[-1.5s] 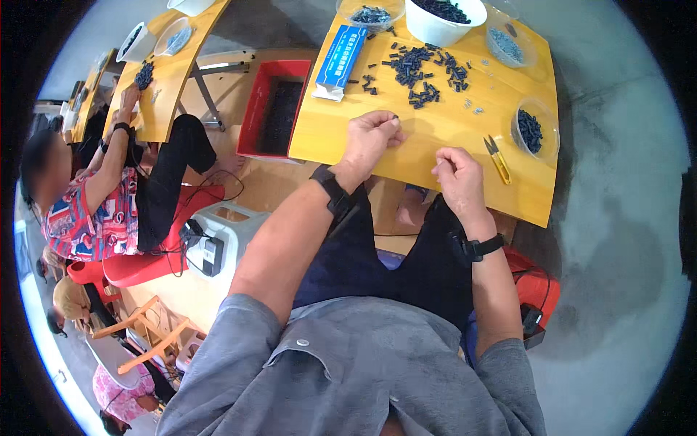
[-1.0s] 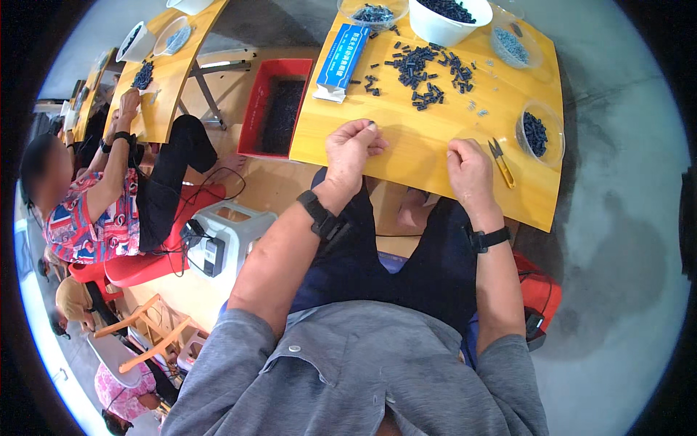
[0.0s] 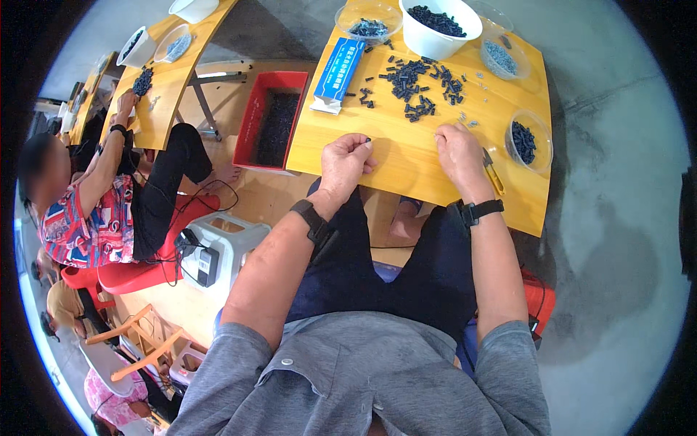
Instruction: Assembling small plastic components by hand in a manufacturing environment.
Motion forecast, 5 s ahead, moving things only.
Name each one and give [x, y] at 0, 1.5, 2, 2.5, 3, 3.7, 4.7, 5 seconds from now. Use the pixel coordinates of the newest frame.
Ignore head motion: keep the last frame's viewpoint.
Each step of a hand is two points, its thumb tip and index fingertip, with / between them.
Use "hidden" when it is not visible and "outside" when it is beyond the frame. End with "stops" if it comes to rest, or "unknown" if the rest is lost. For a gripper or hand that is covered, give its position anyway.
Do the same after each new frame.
small dark plastic housing: [369, 141] [412, 169] [425, 158] [424, 158] [415, 178] [397, 175] [415, 168] [416, 170]
tiny pale blue insert: hidden [417, 169] [429, 161] [428, 161] hidden hidden hidden hidden
left hand: [369, 144]/[372, 143] [414, 171]/[416, 171] [427, 163]/[429, 162] [428, 163]/[432, 163] [416, 182]/[420, 183] [395, 180]/[398, 182] [416, 171]/[420, 171] [415, 174]/[419, 174]
right hand: [440, 137]/[442, 135] [427, 164]/[420, 164] [437, 163]/[438, 158] [437, 166]/[437, 161] [426, 182]/[424, 182] [433, 118]/[440, 116] [437, 164]/[430, 156] [436, 167]/[429, 159]

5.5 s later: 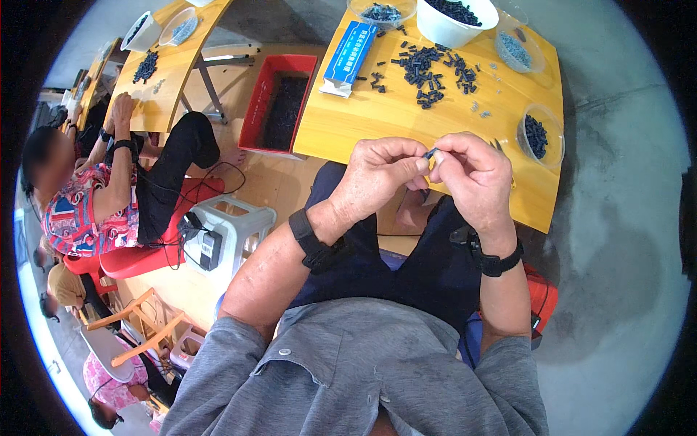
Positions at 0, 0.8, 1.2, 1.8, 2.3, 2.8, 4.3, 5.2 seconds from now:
small dark plastic housing: [426, 156] hidden hidden [435, 175] [440, 181] [444, 187] [452, 174] hidden
left hand: [427, 160]/[431, 160] [425, 160]/[431, 162] [428, 166]/[432, 169] [436, 181]/[442, 184] [434, 187]/[441, 190] [438, 195]/[446, 196] [447, 182]/[454, 184] [399, 144]/[400, 144]
right hand: [440, 157]/[438, 150] [437, 156]/[436, 153] [439, 161]/[437, 161] [442, 170]/[435, 172] [447, 177]/[441, 185] [457, 163]/[440, 216] [462, 157]/[453, 204] [471, 110]/[477, 104]

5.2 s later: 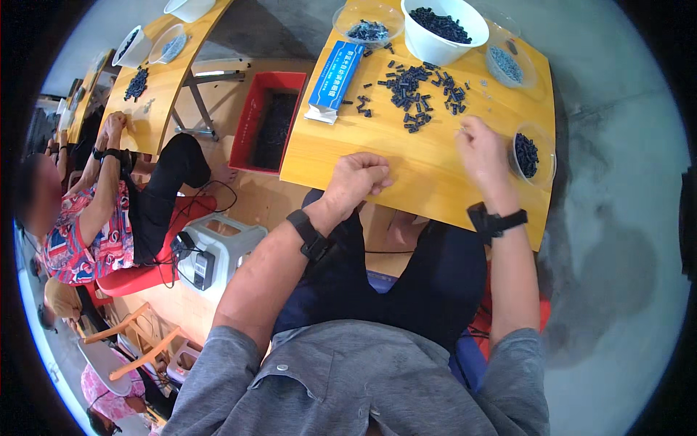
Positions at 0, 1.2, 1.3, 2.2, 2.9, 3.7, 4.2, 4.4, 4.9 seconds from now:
small dark plastic housing: hidden [437, 136] [434, 139] [396, 175] [389, 170] [400, 172] [405, 182] [407, 187] [418, 194]
tiny pale blue insert: hidden hidden hidden hidden hidden [421, 161] [410, 182] [411, 189] [423, 194]
left hand: [386, 170]/[388, 169] [385, 170]/[388, 167] [385, 166]/[388, 161] [394, 178]/[397, 174] [386, 174]/[389, 172] [396, 176]/[400, 174] [403, 186]/[408, 183] [406, 190]/[410, 190] [417, 200]/[422, 199]
right hand: [460, 132]/[466, 126] [448, 137]/[439, 134] [444, 139]/[435, 140] [423, 165]/[414, 172] [455, 116]/[453, 115] [426, 162]/[422, 162] [419, 179]/[412, 183] [420, 187]/[413, 190] [432, 204]/[424, 195]

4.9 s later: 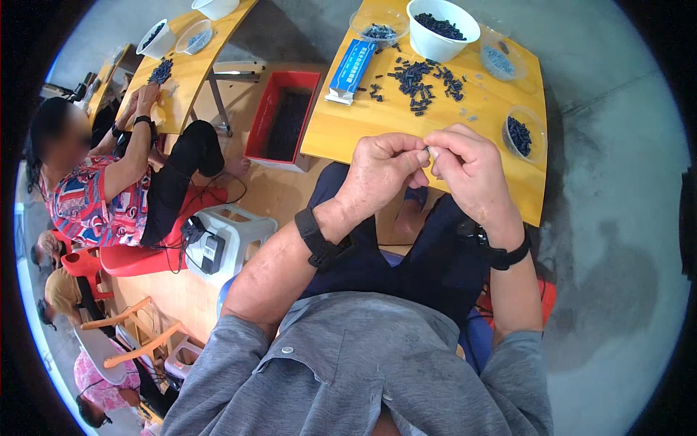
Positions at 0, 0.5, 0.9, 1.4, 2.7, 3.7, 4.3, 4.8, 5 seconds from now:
small dark plastic housing: [426, 148] [441, 143] [438, 142] [436, 142] [419, 161] [398, 158] [406, 141] [425, 142] [424, 147]
tiny pale blue insert: [430, 146] [444, 143] [442, 143] [440, 140] hidden hidden hidden hidden hidden
small dark plastic plug: hidden hidden hidden hidden hidden hidden [442, 108] [435, 132] [435, 139]
left hand: [426, 152]/[429, 154] [438, 149]/[442, 147] [438, 146]/[443, 146] [435, 145]/[439, 147] [418, 164]/[420, 167] [397, 161]/[398, 163] [403, 143]/[406, 144] [421, 146]/[425, 140] [421, 152]/[425, 146]
right hand: [438, 152]/[431, 144] [449, 147]/[448, 137] [448, 147]/[449, 141] [444, 145]/[448, 139] [434, 137]/[432, 140] [438, 105]/[435, 100] [444, 111]/[442, 109] [444, 132]/[437, 126] [446, 140]/[437, 132]

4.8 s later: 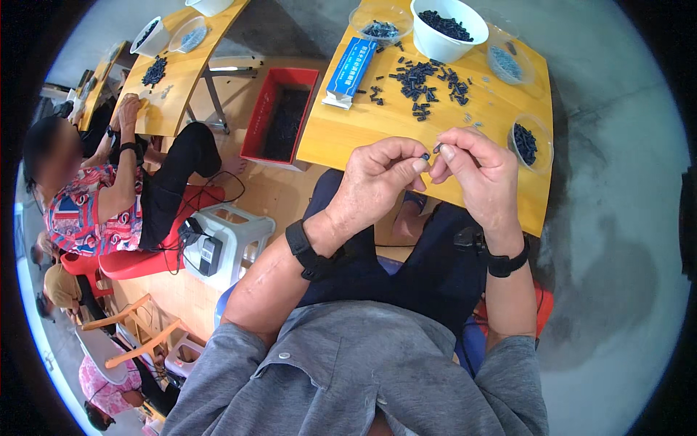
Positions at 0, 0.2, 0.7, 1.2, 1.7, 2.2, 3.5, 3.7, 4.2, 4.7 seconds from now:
small dark plastic plug: [438, 147] [438, 157] [434, 172] [432, 165] [430, 158] [429, 158] [433, 153] [433, 153] hidden hidden
right hand: [448, 148]/[440, 141] [449, 158]/[439, 149] [447, 171]/[440, 164] [441, 168]/[435, 161] [441, 161]/[434, 153] [440, 158]/[436, 153] [443, 152]/[439, 147] [445, 152]/[439, 147] [438, 157]/[433, 151] [433, 163]/[430, 160]

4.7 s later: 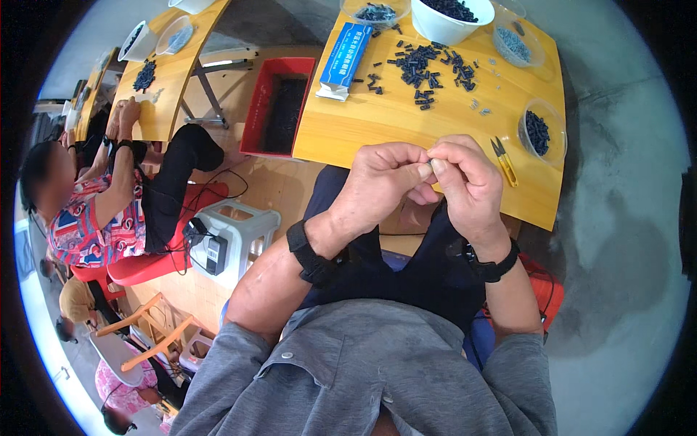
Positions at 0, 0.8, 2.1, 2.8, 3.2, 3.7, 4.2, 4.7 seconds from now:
small dark plastic housing: [433, 163] [437, 174] [437, 168] [445, 179] [447, 195] hidden hidden hidden
left hand: [428, 165]/[436, 166] [434, 181]/[440, 179] [433, 173]/[440, 173] [439, 186]/[444, 195] [442, 200]/[460, 195] [422, 200]/[437, 192] [409, 158]/[408, 153] [395, 145]/[395, 148]
right hand: [438, 161]/[434, 158] [454, 169]/[445, 167] [448, 161]/[436, 161] [453, 154]/[440, 204] [454, 173]/[446, 225] [431, 175]/[429, 217] [544, 119]/[545, 127] [472, 93]/[473, 92]

